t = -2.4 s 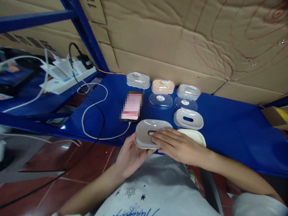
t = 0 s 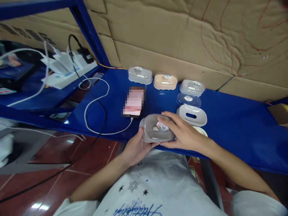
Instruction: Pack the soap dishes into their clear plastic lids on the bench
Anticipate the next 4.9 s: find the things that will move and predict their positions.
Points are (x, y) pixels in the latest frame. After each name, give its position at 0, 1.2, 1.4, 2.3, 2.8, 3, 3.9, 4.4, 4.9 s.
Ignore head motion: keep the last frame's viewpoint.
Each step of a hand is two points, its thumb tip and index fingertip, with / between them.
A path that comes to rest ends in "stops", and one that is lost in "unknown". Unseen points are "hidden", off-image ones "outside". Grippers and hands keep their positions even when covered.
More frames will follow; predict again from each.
gray soap dish with cream base: (157, 130) (157, 132) (160, 130) (167, 149) (164, 122) (164, 102) (160, 98) stops
clear plastic lid with sticker: (158, 127) (158, 127) (160, 126) (166, 141) (164, 117) (164, 99) (160, 95) stops
gray slotted soap tray: (192, 115) (192, 115) (192, 115) (192, 115) (192, 115) (192, 115) (192, 115) (191, 115) (168, 131)
cream soap dish base: (200, 132) (200, 132) (200, 132) (200, 132) (200, 132) (200, 132) (186, 137) (169, 137) (169, 131)
left hand: (142, 125)/(156, 122) (142, 122)/(154, 122) (143, 126)/(156, 123) (156, 151)/(155, 133) (154, 139)/(141, 122) (155, 139)/(147, 122) (162, 145)/(163, 128) (155, 131)/(164, 133) (145, 125)/(163, 128)
right hand: (162, 143)/(158, 119) (165, 144)/(155, 129) (170, 140)/(163, 122) (177, 150)/(165, 134) (170, 131)/(163, 106) (165, 112)/(164, 93) (175, 149)/(171, 127) (186, 123)/(184, 113) (171, 147)/(161, 139)

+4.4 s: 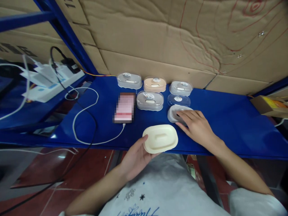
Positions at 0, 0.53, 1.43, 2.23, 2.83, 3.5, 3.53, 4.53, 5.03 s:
gray slotted soap tray: (180, 115) (159, 133) (160, 135) (158, 134) (158, 135) (157, 135) (157, 134) (179, 87) (179, 87)
cream soap dish base: (160, 139) (159, 133) (159, 135) (157, 134) hidden hidden hidden hidden hidden
clear plastic lid with sticker: (179, 100) (179, 100) (179, 100) (178, 103) (160, 133) (159, 133) (160, 132) (179, 85) (179, 85)
gray soap dish with cream base: (181, 89) (181, 89) (181, 89) (181, 89) (181, 89) (181, 89) (181, 89) (180, 89) (207, 121)
clear plastic lid with sticker: (181, 86) (181, 86) (181, 86) (181, 86) (181, 86) (181, 86) (181, 86) (180, 86) (207, 118)
left hand: (147, 135)/(156, 136) (137, 130)/(155, 131) (147, 138)/(152, 130) (145, 132)/(150, 127) (144, 132)/(155, 129) (150, 138)/(153, 127) (150, 138)/(154, 126) (153, 143)/(160, 138) (157, 152)/(164, 146)
right hand: (177, 123)/(174, 114) (164, 149)/(153, 142) (160, 156)/(154, 143) (175, 112)/(173, 99) (163, 151)/(154, 133) (160, 149)/(150, 133) (160, 149)/(151, 132) (181, 95)/(182, 83) (206, 130)/(211, 114)

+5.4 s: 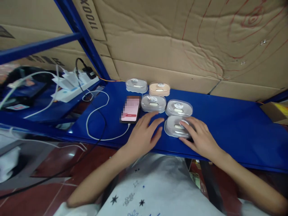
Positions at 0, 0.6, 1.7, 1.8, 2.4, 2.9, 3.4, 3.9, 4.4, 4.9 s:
gray soap dish with cream base: (179, 127) (187, 104) (190, 105) (190, 105) (185, 104) stops
clear plastic lid with sticker: (179, 125) (187, 102) (190, 103) (190, 102) (185, 102) stops
gray soap dish with clear lid: (136, 86) (136, 86) (136, 86) (136, 86) (136, 86) (139, 86) (138, 87) (152, 86) (161, 87) (162, 91)
peach slotted soap tray: (159, 90) (160, 89) (164, 98) (164, 100) (164, 112) (160, 111) stops
clear plastic lid with sticker: (160, 88) (160, 87) (163, 96) (163, 98) (164, 109) (161, 109) stops
left hand: (159, 127)/(164, 120) (162, 99)/(166, 92) (161, 105)/(160, 86) unknown
right hand: (182, 137)/(180, 122) (184, 113)/(185, 100) (178, 115)/(176, 104) (183, 111)/(182, 102) (183, 115)/(179, 106) (182, 117)/(176, 107) stops

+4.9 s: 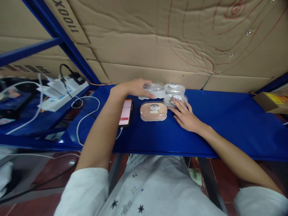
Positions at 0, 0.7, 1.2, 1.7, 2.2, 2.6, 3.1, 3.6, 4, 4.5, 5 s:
peach slotted soap tray: (153, 112) (153, 112) (155, 120) (155, 133) (155, 143) (156, 140) (156, 139) (159, 131) (156, 135) (153, 119) (153, 119)
clear plastic lid with sticker: (154, 109) (154, 109) (155, 118) (156, 130) (158, 118) (155, 117) (155, 117) (155, 117) (155, 117) (159, 116) (169, 114)
cream soap dish base: hidden hidden hidden hidden (155, 144) (156, 141) (156, 142) (148, 146) (150, 160) (150, 165) (151, 155)
left hand: (155, 98)/(153, 83) (153, 106)/(154, 87) (152, 106)/(153, 91) (155, 144)/(153, 116) (149, 158)/(148, 128) (153, 156)/(149, 127) (152, 156)/(145, 124) (141, 155)/(140, 131) (134, 171)/(137, 169) (135, 178)/(136, 176) (138, 167)/(139, 165)
right hand: (176, 115)/(168, 107) (166, 128)/(162, 116) (166, 130)/(166, 116) (165, 141)/(158, 125) (166, 128)/(162, 115) (165, 157)/(153, 134) (163, 152)/(153, 138) (163, 147)/(155, 129) (161, 151)/(153, 132) (167, 127)/(161, 117) (173, 122)/(170, 111)

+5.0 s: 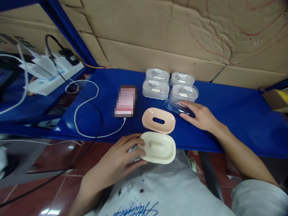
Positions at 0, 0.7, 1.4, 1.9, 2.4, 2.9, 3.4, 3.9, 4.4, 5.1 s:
peach slotted soap tray: (158, 121) (158, 121) (158, 121) (158, 121) (159, 111) (156, 123) (156, 123) (154, 121) stops
clear plastic lid with sticker: (177, 107) (174, 106) (166, 91) (153, 95) stops
cream soap dish base: (157, 148) (158, 134) (157, 134) (158, 134) (156, 132) (155, 133) (154, 132) (154, 122) stops
left hand: (143, 160)/(144, 157) (146, 144)/(150, 138) (147, 144)/(152, 135) (151, 146)/(151, 126) (153, 144)/(142, 115) (154, 138)/(134, 107) (146, 127)/(144, 112) (141, 122)/(144, 116) (138, 118)/(145, 116) (139, 119)/(143, 112)
right hand: (180, 115)/(177, 103) (177, 116)/(173, 99) (167, 99)/(164, 84) (163, 108)/(157, 97) (163, 118)/(160, 115) (165, 134)/(160, 130) (161, 135)/(157, 131) (160, 137)/(153, 126) (161, 138)/(152, 126) (161, 141)/(150, 130)

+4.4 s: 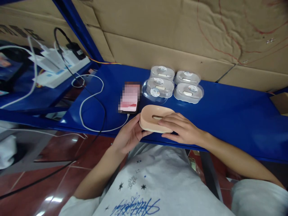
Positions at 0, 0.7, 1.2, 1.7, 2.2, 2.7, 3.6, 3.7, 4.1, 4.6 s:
gray soap dish with cream base: (189, 93) (189, 93) (189, 93) (189, 93) (189, 93) (189, 93) (189, 93) (189, 93) (189, 92) (169, 127)
clear plastic lid with sticker: (189, 91) (189, 91) (189, 91) (189, 91) (189, 91) (189, 91) (189, 91) (189, 91) (190, 89) (170, 125)
peach slotted soap tray: (158, 119) (158, 119) (159, 121) (159, 121) (162, 119) (161, 119) (199, 118) (211, 118) (232, 117) (232, 117)
clear plastic lid with sticker: (155, 92) (155, 92) (156, 86) (166, 115) (165, 117) (163, 118) (200, 116) (212, 116) (234, 115) (234, 115)
left hand: (142, 115)/(148, 113) (143, 116)/(146, 109) (146, 120)/(147, 109) (149, 122)/(147, 107) (152, 120)/(151, 105) (151, 122)/(149, 105) (154, 123)/(158, 115) (155, 123)/(159, 116) (155, 125)/(159, 121) (163, 139)/(161, 115)
right hand: (164, 136)/(156, 123) (164, 139)/(153, 127) (159, 93)/(162, 78) (179, 106)/(173, 101) (167, 130)/(166, 103) (160, 136)/(164, 103) (201, 128)/(201, 110) (204, 128)/(209, 108) (184, 103)/(186, 87) (177, 140)/(171, 112)

